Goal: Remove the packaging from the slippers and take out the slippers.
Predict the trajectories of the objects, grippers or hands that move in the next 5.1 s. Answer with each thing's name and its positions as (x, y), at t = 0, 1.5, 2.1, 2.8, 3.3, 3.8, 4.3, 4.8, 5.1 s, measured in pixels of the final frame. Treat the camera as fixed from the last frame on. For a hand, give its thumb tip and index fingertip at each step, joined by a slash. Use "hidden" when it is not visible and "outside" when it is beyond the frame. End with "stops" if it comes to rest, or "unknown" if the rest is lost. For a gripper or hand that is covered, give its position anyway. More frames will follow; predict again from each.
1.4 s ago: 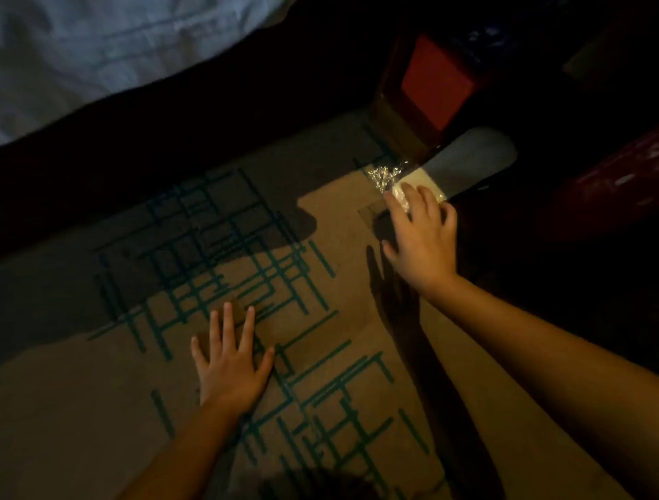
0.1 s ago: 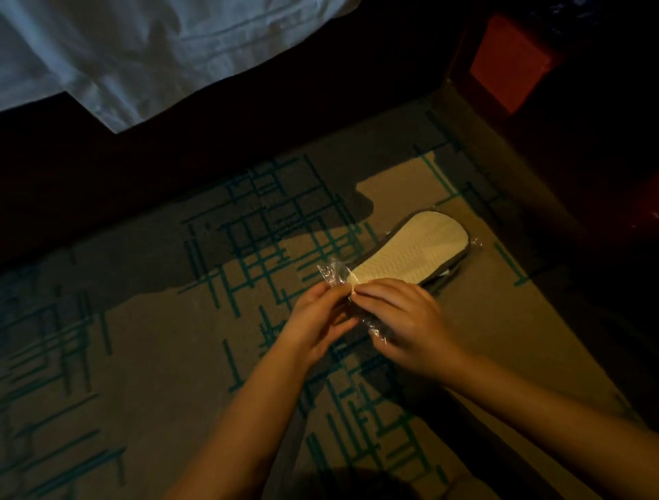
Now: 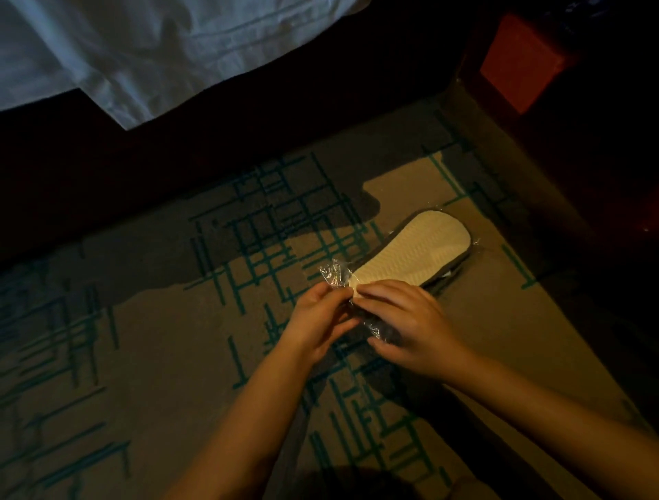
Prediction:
white slipper with grey trim: (412, 255) (367, 252) (360, 252) (324, 258) (244, 301) (233, 311) (269, 313) (298, 262) (284, 268)
clear plastic slipper bag: (404, 261) (362, 264) (357, 267) (327, 272) (254, 307) (246, 314) (193, 322) (171, 344) (176, 352)
left hand: (352, 288)/(356, 284) (332, 323)/(332, 316) (332, 363)/(337, 355) (307, 325)/(304, 310) (276, 333)/(276, 319) (276, 336)/(273, 328) (218, 341)/(219, 338) (202, 365)/(198, 361) (190, 369)/(145, 392)
right hand: (368, 339)/(353, 295) (375, 304)/(377, 288) (381, 293)/(382, 279) (367, 300)/(362, 281) (351, 304)/(344, 293) (311, 321)/(314, 311) (350, 299)/(348, 295) (379, 287)/(378, 282) (364, 286)/(363, 282)

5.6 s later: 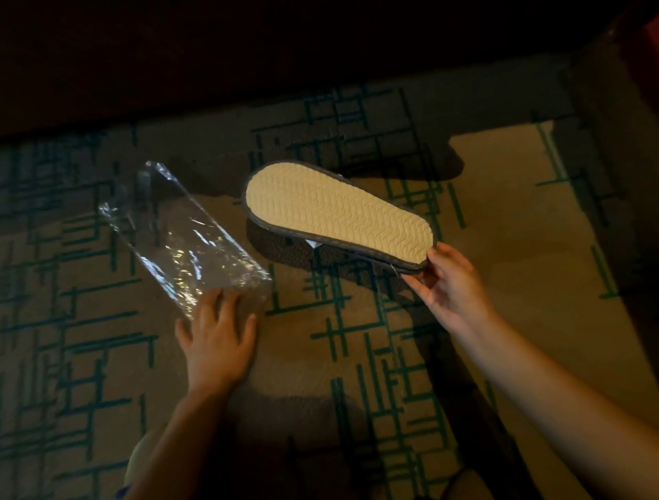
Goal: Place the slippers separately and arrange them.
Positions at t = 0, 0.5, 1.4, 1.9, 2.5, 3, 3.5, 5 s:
white slipper with grey trim: (337, 213) (346, 230) (407, 228) (335, 234) (408, 326) (404, 252) (402, 251) (385, 173)
white slipper with grey trim: hidden hidden (423, 236) (447, 231) (404, 202) (300, 251) (310, 259) (316, 188)
clear plastic slipper bag: (185, 242) (145, 235) stops
left hand: (254, 314)/(239, 292) (278, 293)/(259, 244) (381, 298)/(377, 262) (317, 291)/(321, 282) (372, 278)/(370, 259) (285, 308)/(280, 288) (329, 347)/(317, 291) (334, 266)/(321, 227)
right hand: (423, 250)/(424, 246) (430, 258)/(435, 253) (379, 288)/(379, 277) (466, 284)/(463, 271) (442, 267)/(433, 248) (392, 343)/(390, 289) (394, 355)/(390, 305) (390, 252)/(378, 216)

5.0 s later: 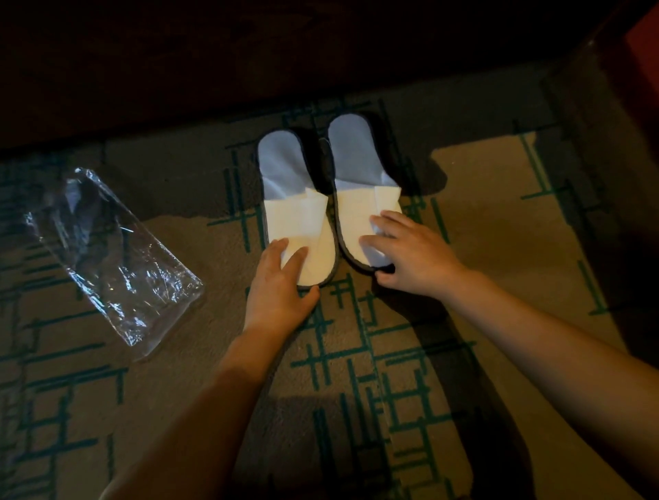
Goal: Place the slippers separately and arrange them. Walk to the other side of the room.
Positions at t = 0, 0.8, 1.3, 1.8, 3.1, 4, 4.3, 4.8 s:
white slipper with grey trim: (364, 192) (362, 179) stops
left hand: (315, 288)/(300, 247) (318, 276)/(302, 237) stops
right hand: (372, 273)/(359, 234) (374, 261)/(361, 224) (375, 261)/(362, 225) (371, 272)/(375, 254) unknown

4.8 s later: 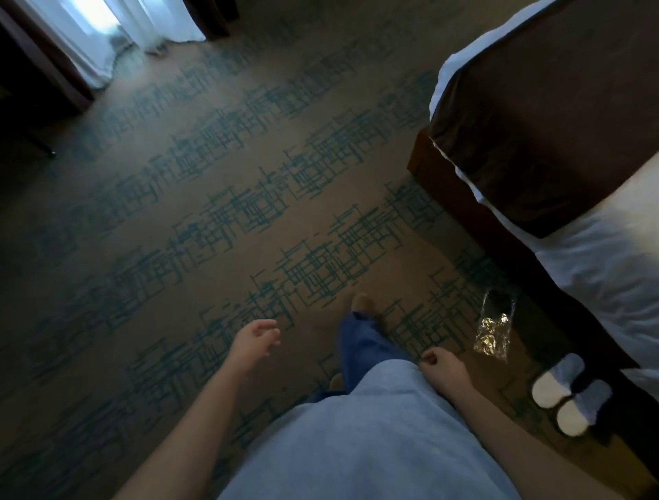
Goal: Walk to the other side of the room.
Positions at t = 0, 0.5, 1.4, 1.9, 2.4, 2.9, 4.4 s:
left hand: (275, 331)/(275, 325) (256, 232)/(257, 230) (294, 7)/(296, 11) outside outside outside outside
right hand: (423, 365)/(421, 363) (378, 196)/(376, 199) (368, 72)/(367, 76) outside outside outside outside

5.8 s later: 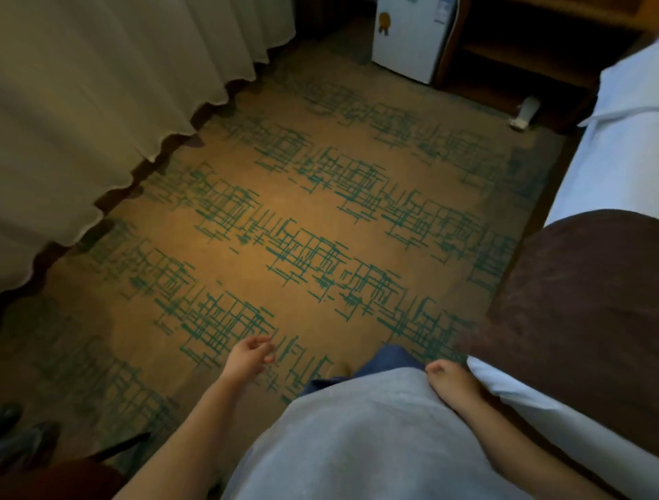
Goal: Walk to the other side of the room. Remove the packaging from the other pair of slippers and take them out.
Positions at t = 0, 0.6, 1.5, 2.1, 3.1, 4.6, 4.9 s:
left hand: (272, 345)/(274, 341) (306, 239)/(307, 238) (388, 59)/(389, 62) (458, 42)/(458, 44) outside (485, 126)/(488, 116) (481, 129)/(488, 119)
right hand: (431, 374)/(423, 379) (426, 236)/(422, 237) (464, 132)/(457, 133) (537, 89)/(534, 87) (575, 41)/(572, 44) (510, 128)/(518, 116) (511, 135)/(512, 121)

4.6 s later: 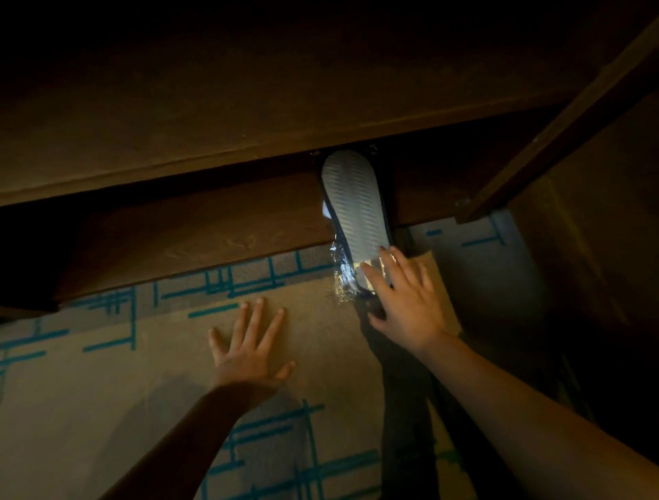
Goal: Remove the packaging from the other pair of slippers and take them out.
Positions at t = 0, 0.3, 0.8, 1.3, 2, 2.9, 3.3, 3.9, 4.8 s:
stacked pair of white slippers: (357, 219) (358, 217) (365, 229) (342, 352) (293, 373) (245, 371) (229, 382) (231, 375) (331, 343)
clear plastic slipper bag: (357, 229) (358, 227) (366, 237) (345, 359) (298, 378) (257, 385) (241, 389) (224, 375) (138, 417)
left hand: (295, 364)/(277, 305) (289, 376)/(284, 309) (281, 384)/(284, 310) (308, 442)/(305, 402) (306, 417)/(308, 409) (256, 404)/(257, 405) (250, 410)/(251, 411) (272, 415)/(268, 412) (192, 419)/(184, 415)
right hand: (370, 315)/(363, 261) (382, 316)/(352, 269) (379, 318)/(361, 282) (368, 468)/(345, 432) outside/(323, 461) (373, 424)/(365, 418) (343, 440)/(331, 426) (328, 409)/(335, 375) (423, 366)/(427, 359)

